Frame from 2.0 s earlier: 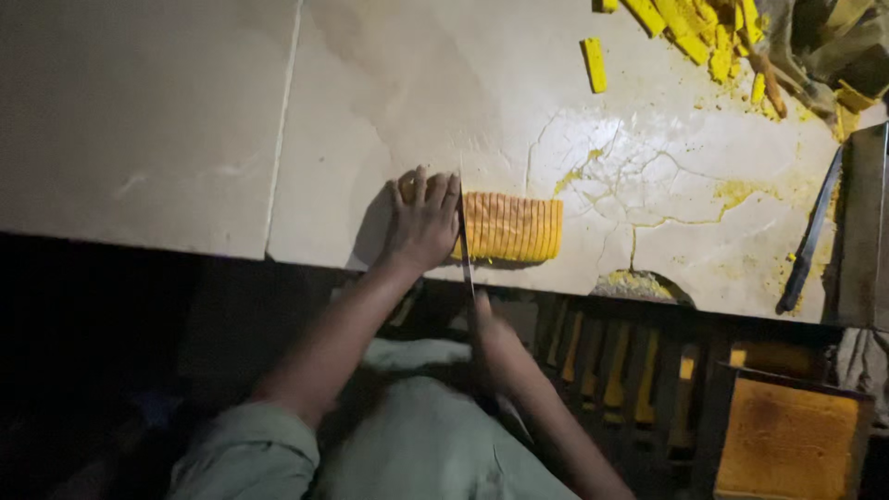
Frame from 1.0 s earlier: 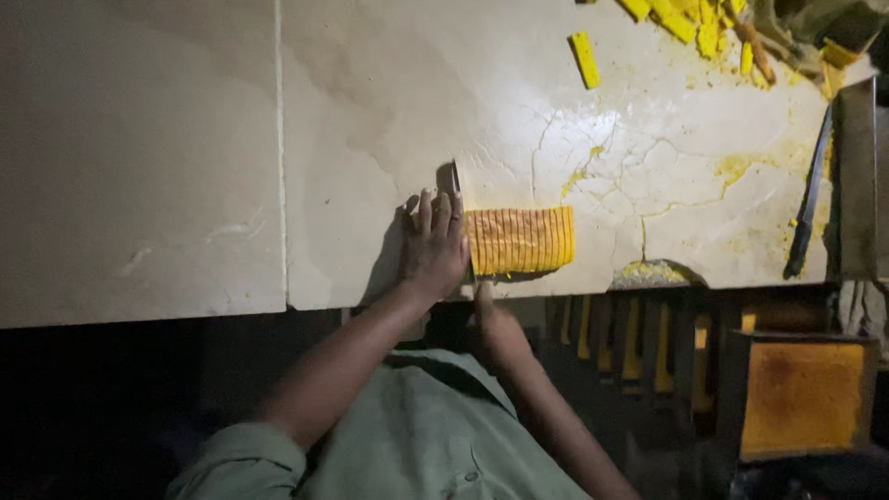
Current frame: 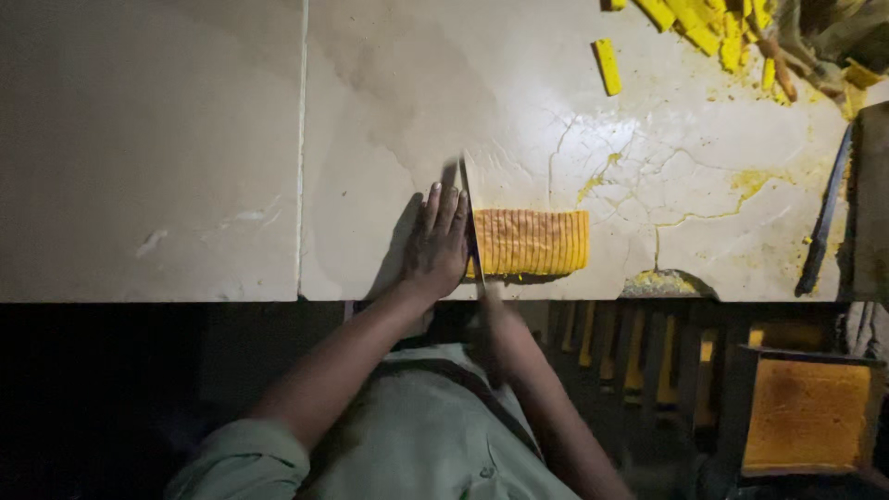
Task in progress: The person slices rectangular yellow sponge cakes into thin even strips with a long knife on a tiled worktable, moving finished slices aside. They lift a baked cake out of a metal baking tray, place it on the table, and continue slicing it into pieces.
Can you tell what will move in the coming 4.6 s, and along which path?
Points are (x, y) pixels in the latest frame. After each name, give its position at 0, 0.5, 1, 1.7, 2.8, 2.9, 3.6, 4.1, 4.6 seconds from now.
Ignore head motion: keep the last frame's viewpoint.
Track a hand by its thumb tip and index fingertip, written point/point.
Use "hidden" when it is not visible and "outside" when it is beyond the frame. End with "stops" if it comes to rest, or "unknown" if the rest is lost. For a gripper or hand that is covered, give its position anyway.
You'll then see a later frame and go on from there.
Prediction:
long knife with brown wooden handle: (476, 247) (467, 206) (461, 253) (457, 252) (458, 293) (468, 321) (437, 244) (453, 326) (489, 221)
left hand: (464, 235)/(460, 193) (456, 229)/(458, 189) (458, 238)/(448, 192) (449, 240)/(444, 192) (438, 242)/(435, 195) (439, 243)/(436, 198) (426, 243)/(416, 200) (431, 249)/(432, 205) (404, 236)/(392, 199)
right hand: (477, 329)/(492, 289) (465, 290)/(480, 263) (458, 320)/(472, 287) (451, 325)/(471, 290) (452, 373)/(469, 327) (462, 363)/(469, 385) (421, 313)/(445, 288) (446, 394)/(454, 360) (462, 299)/(489, 274)

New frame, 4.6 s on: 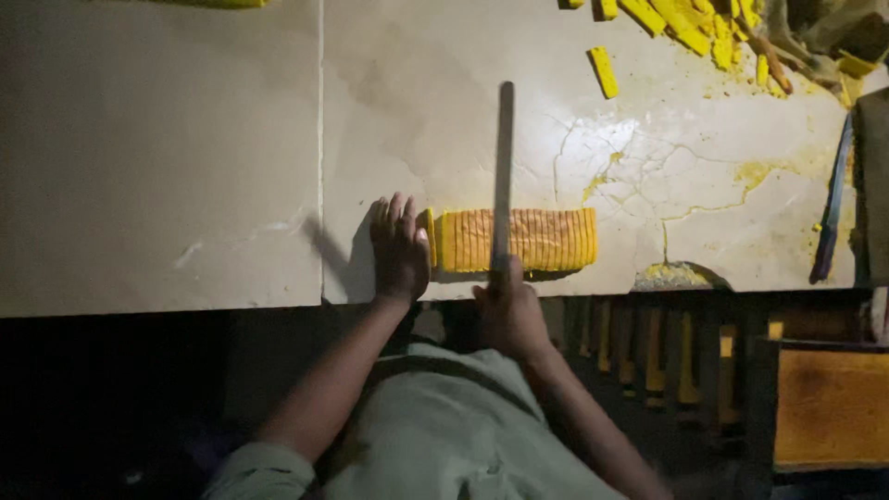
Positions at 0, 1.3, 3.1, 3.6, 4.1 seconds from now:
sliced yellow cake loaf: (514, 239) (392, 199) (124, 3) stops
long knife with brown wooden handle: (501, 215) (472, 139) (628, 236) outside (768, 177)
bunch of yellow cake trimmings: (688, 28) (688, 28) (688, 28) outside outside
left hand: (420, 234)/(408, 199) (350, 251)/(318, 209) (468, 232)/(474, 216) unknown
right hand: (479, 292)/(504, 266) (473, 192)/(476, 174) (681, 227)/(663, 217) (704, 20)/(694, 16) (783, 204)/(814, 187)

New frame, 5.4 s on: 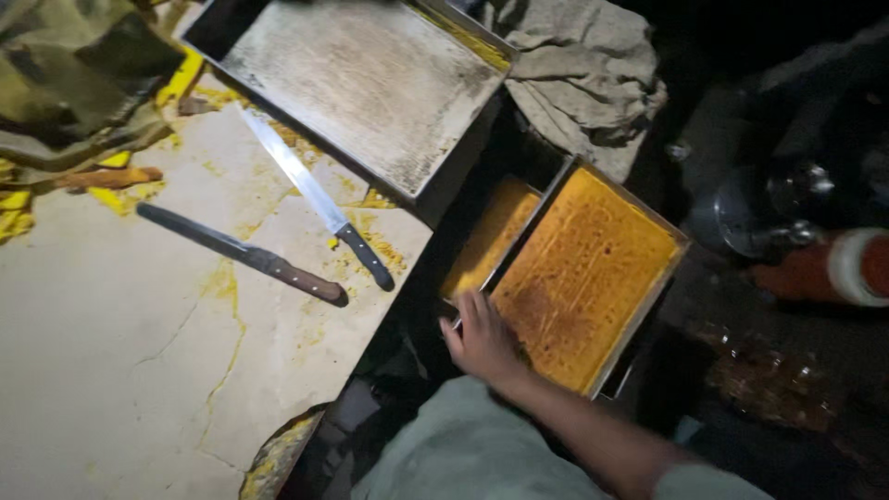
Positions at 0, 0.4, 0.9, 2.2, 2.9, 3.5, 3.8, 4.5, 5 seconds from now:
long knife with black handle: (317, 199) (317, 199) (317, 199) (261, 232) (52, 418) (111, 220) (111, 339) (187, 402) (200, 438)
rectangular metal baking tray: (572, 278) (571, 281) (487, 357) (169, 459) (191, 449) (178, 447) (191, 476) (188, 488) (195, 458)
golden sponge cake slab: (578, 279) (576, 281) hidden (170, 457) (195, 443) (183, 445) (197, 473) (196, 489) (201, 456)
left hand: (365, 415)/(353, 393) (311, 445)/(306, 421) outside outside/(187, 496) outside outside outside outside outside
right hand: (446, 320)/(458, 292) (497, 356)/(500, 354) (594, 373)/(587, 368) (283, 297)/(284, 295) (14, 491)/outside (112, 328)/(119, 339) (75, 390)/(57, 387) (184, 397)/(164, 364) (184, 464)/(158, 444)

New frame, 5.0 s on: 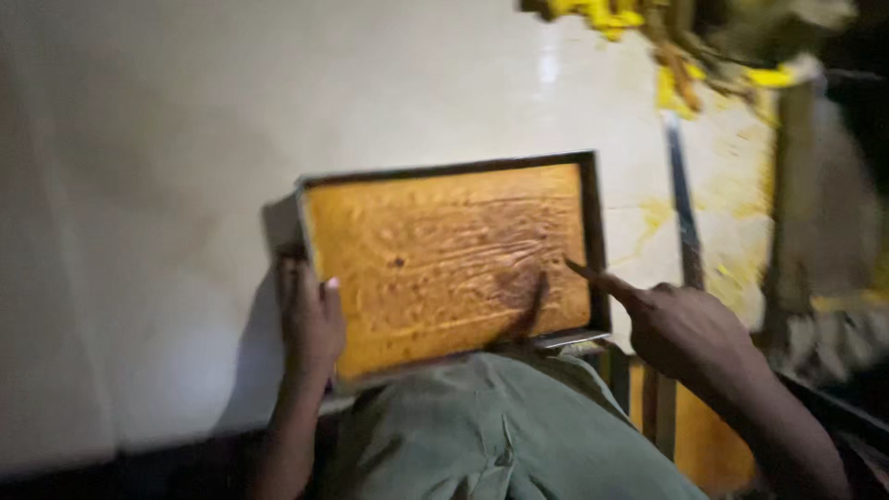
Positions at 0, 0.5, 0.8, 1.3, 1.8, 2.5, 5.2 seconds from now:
long knife with black handle: (694, 333) (504, 341) (635, 334) (563, 300) (387, 296) (432, 406) hidden
rectangular metal baking tray: (453, 267) (457, 246) (448, 239) (463, 247) (468, 268) (466, 273) (297, 211)
golden sponge cake slab: (450, 268) (453, 247) (445, 243) (456, 244) (466, 262) (464, 264) hidden
left hand: (333, 274)/(309, 253) (313, 287)/(288, 281) (317, 283)/(297, 280) (345, 314)/(326, 308) (290, 210)/(295, 206) (308, 219)/(308, 214) (257, 251)/(225, 228)
right hand: (640, 326)/(592, 281) (401, 400)/(371, 376) (516, 378)/(486, 349) (562, 351)/(539, 319) (359, 315)/(336, 261) (394, 378)/(366, 333) unknown

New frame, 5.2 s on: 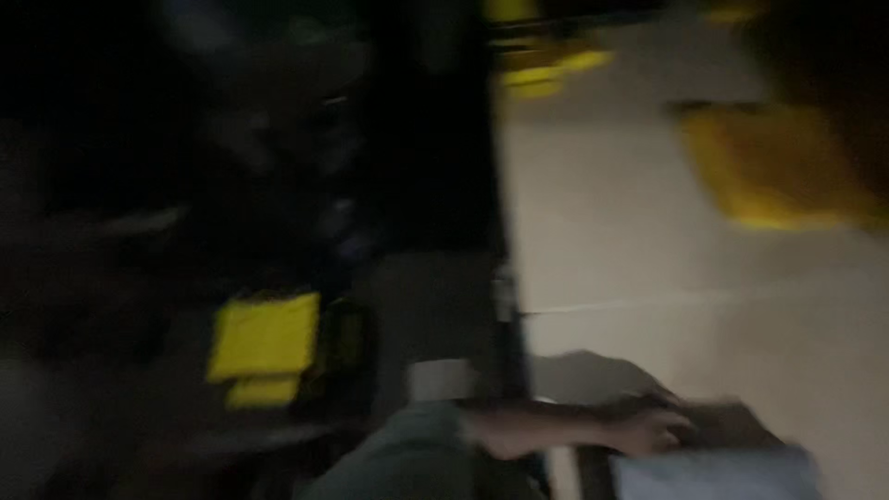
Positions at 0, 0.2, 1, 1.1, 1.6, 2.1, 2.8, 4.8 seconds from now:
rectangular metal baking tray: (715, 475) outside outside outside hidden outside outside outside
left hand: (693, 449)/(710, 424) (717, 453)/(721, 436) outside/(854, 477) outside outside outside outside outside/(747, 495)

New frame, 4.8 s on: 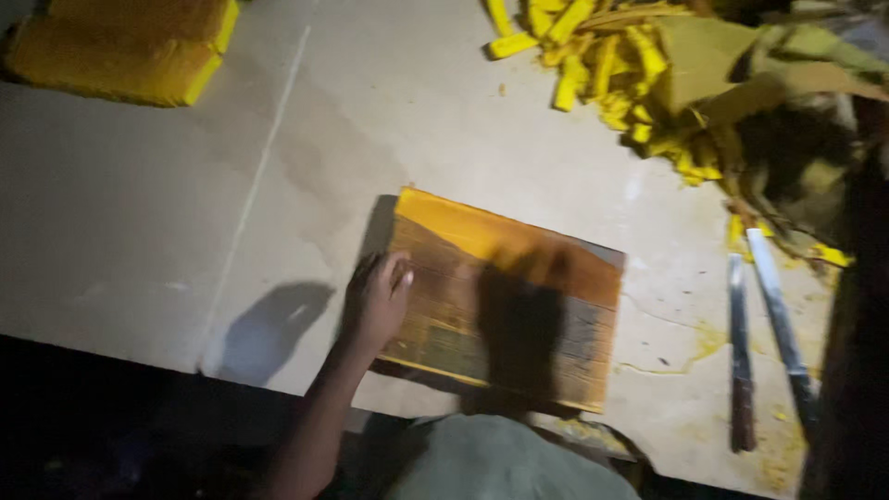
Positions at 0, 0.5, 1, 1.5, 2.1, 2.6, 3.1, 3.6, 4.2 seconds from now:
large brown lining paper piece: (493, 308) (500, 329) (464, 316) (586, 393) hidden hidden hidden hidden hidden
tapered printed lining paper piece: (442, 344) (442, 344) (442, 344) (442, 344) (437, 339) (436, 337) (436, 349) (408, 302) (322, 388)
left hand: (409, 277)/(403, 261) (402, 239)/(394, 239) (406, 339)/(407, 334) (509, 463)/(505, 432) (544, 443)/(542, 427) (477, 437)/(480, 420) (486, 449)/(495, 427) (380, 325)/(378, 296) (354, 414)/(360, 361)

